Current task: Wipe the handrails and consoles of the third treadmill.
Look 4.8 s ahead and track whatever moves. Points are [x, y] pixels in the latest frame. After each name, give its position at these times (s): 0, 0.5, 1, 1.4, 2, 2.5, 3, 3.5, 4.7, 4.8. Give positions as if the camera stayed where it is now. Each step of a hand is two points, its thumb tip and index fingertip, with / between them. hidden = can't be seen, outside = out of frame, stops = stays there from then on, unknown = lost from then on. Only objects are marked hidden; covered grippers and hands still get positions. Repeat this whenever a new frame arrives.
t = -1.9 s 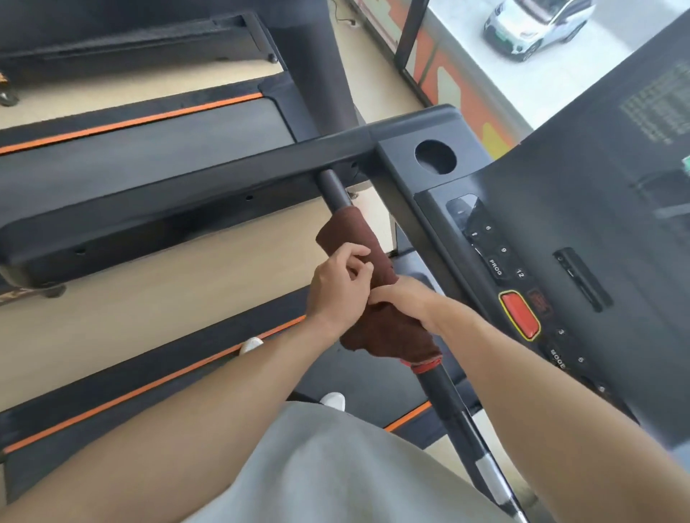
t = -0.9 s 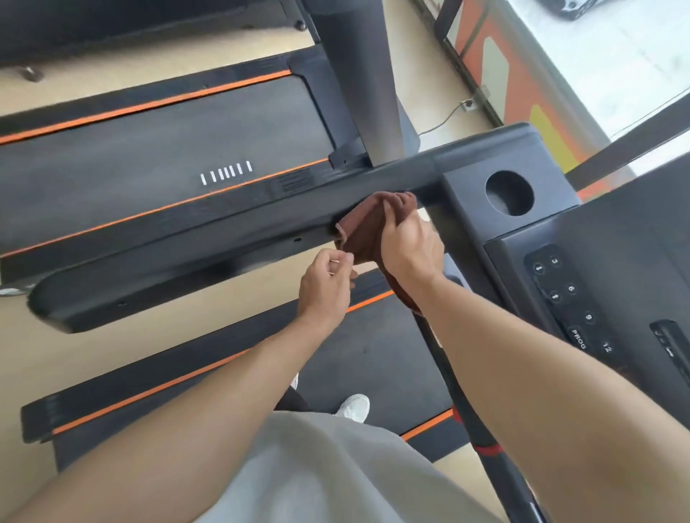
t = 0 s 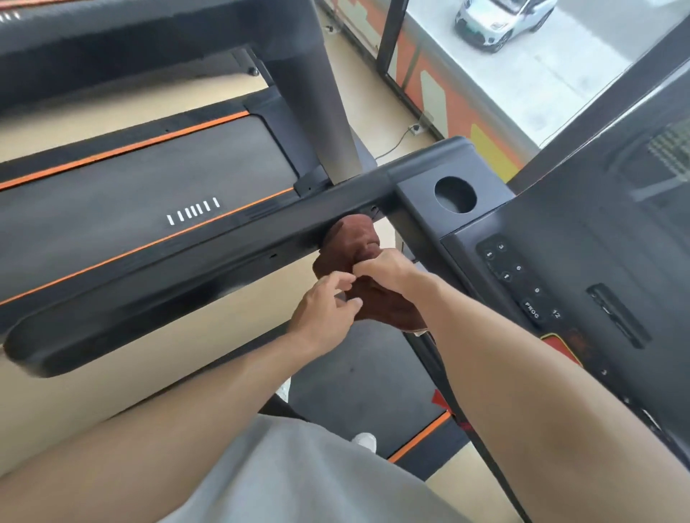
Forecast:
brown cleaning cloth: [356, 253] [411, 332] [432, 362] [402, 318] [347, 257] [366, 267] [401, 327] [427, 355] [358, 246] [367, 260]
left hand: [357, 298]/[355, 279] [405, 365]/[403, 350] [420, 381]/[426, 383] [383, 317]/[377, 311] [325, 274]/[324, 270] [358, 309]/[356, 307] [414, 364]/[411, 361] [413, 372]/[419, 376] [338, 258]/[344, 260] [356, 251]/[360, 254]
right hand: [353, 271]/[363, 276] [411, 366]/[413, 360] [440, 412]/[449, 382] [395, 331]/[405, 317] [338, 223]/[335, 227] [358, 273]/[360, 272] [409, 357]/[406, 360] [439, 415]/[440, 395] [340, 246]/[348, 248] [354, 266]/[358, 266]

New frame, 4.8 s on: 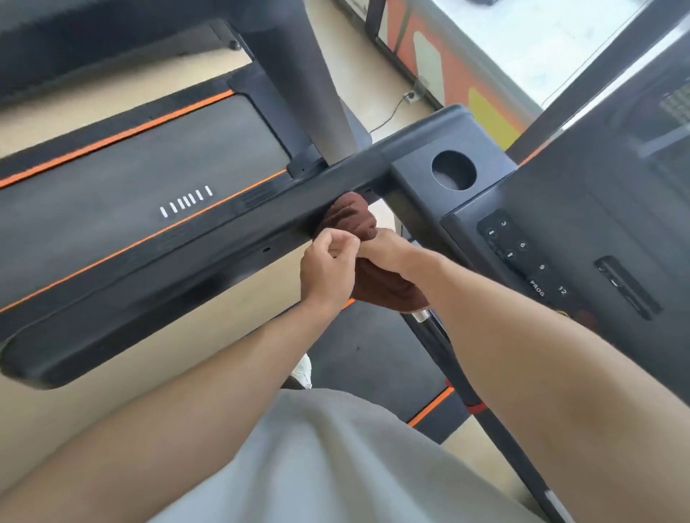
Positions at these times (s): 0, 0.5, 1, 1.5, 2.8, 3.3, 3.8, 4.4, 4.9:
brown cleaning cloth: [364, 246] [387, 266] [422, 324] [434, 347] [496, 465] [517, 446] [515, 471] [553, 487] [518, 482]
left hand: [351, 239]/[356, 242] [396, 287]/[395, 287] [436, 349]/[436, 347] [421, 309]/[386, 293] [495, 457]/[488, 449] [500, 371]/[478, 378] [504, 375]/[477, 373] [510, 374]/[476, 369] [511, 374]/[478, 365]
right hand: [351, 253]/[355, 253] [378, 307]/[383, 301] [426, 370]/[436, 367] [429, 392]/[440, 356] [492, 474]/[502, 501] [461, 461]/[509, 420] [475, 442]/[472, 432] [476, 417]/[498, 414] [483, 434]/[512, 429]

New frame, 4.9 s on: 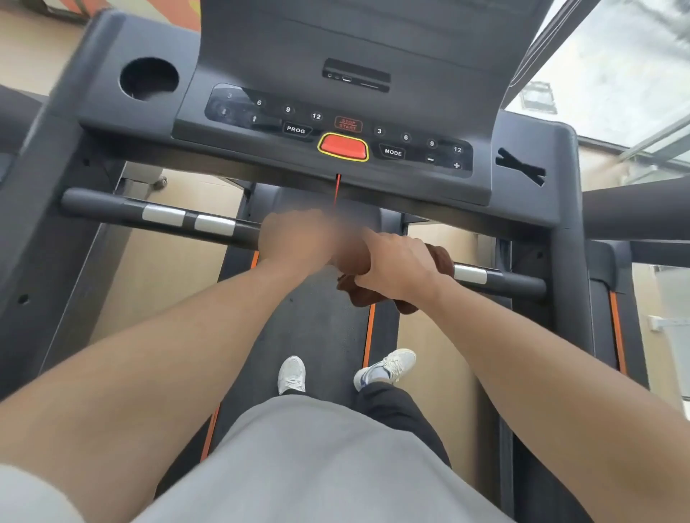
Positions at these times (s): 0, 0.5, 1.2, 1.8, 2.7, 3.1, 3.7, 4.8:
brown cleaning cloth: [394, 280] [459, 282] [462, 284] [416, 273] [418, 294] [408, 279] [500, 287] [430, 273]
left hand: [335, 214]/[317, 229] [330, 214]/[318, 234] [325, 215]/[317, 231] [317, 215]/[313, 189] [370, 262]/[373, 256] [370, 284]/[367, 275] [483, 282]/[484, 271] [374, 260]/[381, 242]
right hand: [352, 272]/[365, 251] [408, 281]/[412, 260] [423, 281]/[422, 262] [359, 281]/[371, 245] [394, 288]/[395, 275] [380, 276]/[392, 261] [503, 288]/[509, 270] [396, 277]/[404, 256]

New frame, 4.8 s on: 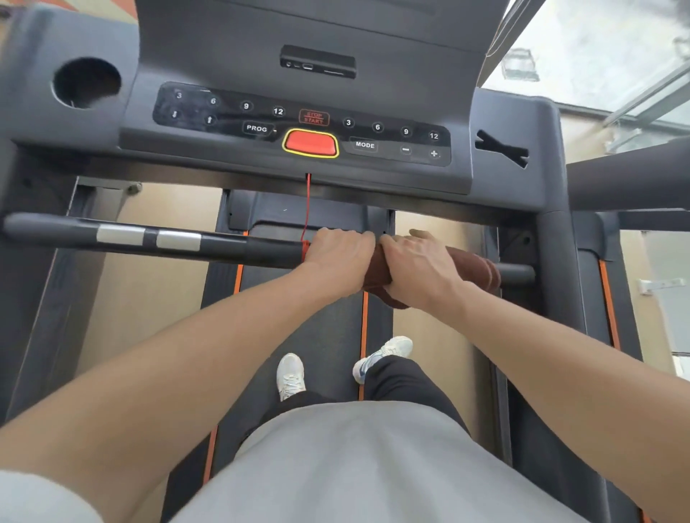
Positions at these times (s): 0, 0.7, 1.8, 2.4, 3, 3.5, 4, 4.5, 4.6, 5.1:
brown cleaning cloth: [415, 270] [457, 284] [410, 270] [395, 275] [478, 417] outside outside outside outside [558, 442]
left hand: [356, 261]/[362, 240] [424, 273]/[431, 250] [349, 265]/[351, 244] [338, 273]/[344, 238] [404, 375]/[400, 328] [454, 512]/outside outside outside/[524, 521] outside/[528, 506] [547, 416]/[516, 393]
right hand: [380, 277]/[387, 253] [472, 290]/[464, 257] [459, 239]/[479, 232] [449, 276]/[461, 264] [496, 458]/[472, 427] outside outside outside outside [563, 422]/[602, 386]

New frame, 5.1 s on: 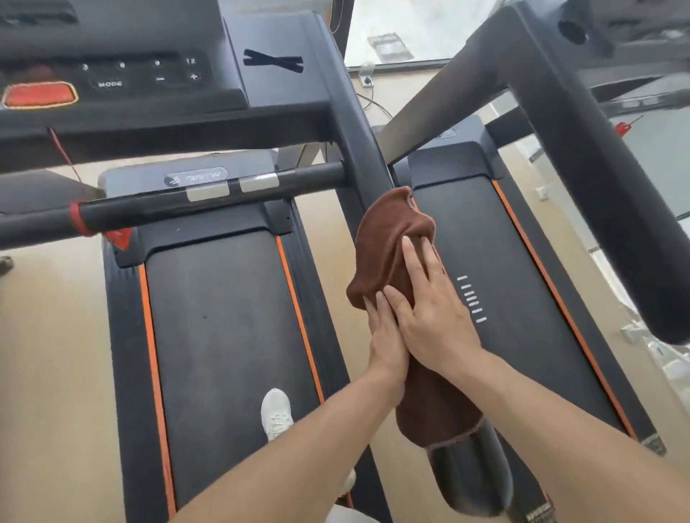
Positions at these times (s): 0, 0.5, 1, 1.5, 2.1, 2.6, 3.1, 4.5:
brown cleaning cloth: [404, 307] [370, 220] [371, 215] [419, 334] [459, 433] [420, 330] [370, 220] [463, 426]
left hand: [382, 286]/[379, 288] [348, 190]/[350, 198] [342, 195]/[335, 202] [411, 329]/[378, 312] [463, 450]/[421, 413] [402, 297]/[373, 283] [353, 206]/[361, 208] [482, 465]/[430, 423]
right hand: [391, 282]/[411, 234] [346, 175]/[351, 132] [342, 161]/[334, 135] [418, 297]/[430, 260] [485, 426]/[480, 379] [426, 277]/[416, 263] [355, 164]/[353, 129] [457, 409]/[468, 350]

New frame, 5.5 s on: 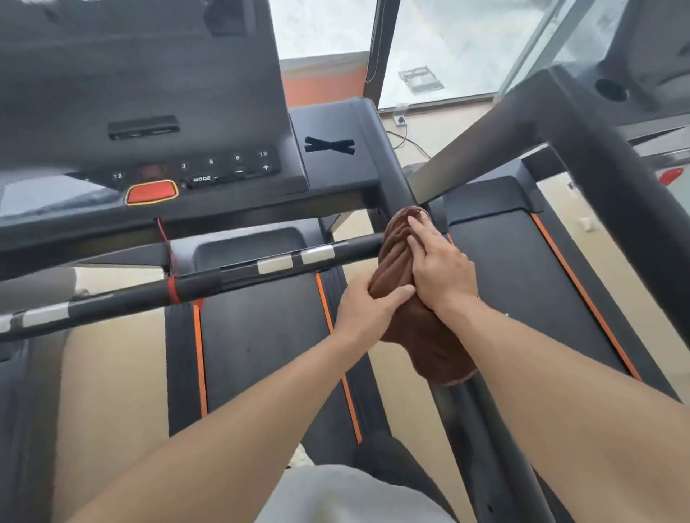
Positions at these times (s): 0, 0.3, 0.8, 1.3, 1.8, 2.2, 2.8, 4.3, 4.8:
brown cleaning cloth: [410, 297] [371, 214] [350, 148] [352, 146] [358, 152] [350, 153] [329, 149] [398, 229] [448, 395]
left hand: [412, 283]/[396, 281] [358, 178]/[352, 156] [314, 104]/[319, 59] [341, 94]/[336, 109] [356, 148]/[351, 118] [310, 148]/[312, 152] [319, 135]/[317, 92] [404, 275]/[396, 235] [411, 408]/[403, 367]
right hand: [414, 235]/[409, 214] [379, 162]/[381, 146] [348, 81]/[349, 99] [356, 74]/[355, 92] [371, 122]/[386, 118] [316, 163]/[314, 140] [303, 105]/[306, 103] [406, 224]/[426, 219] [474, 389]/[476, 368]

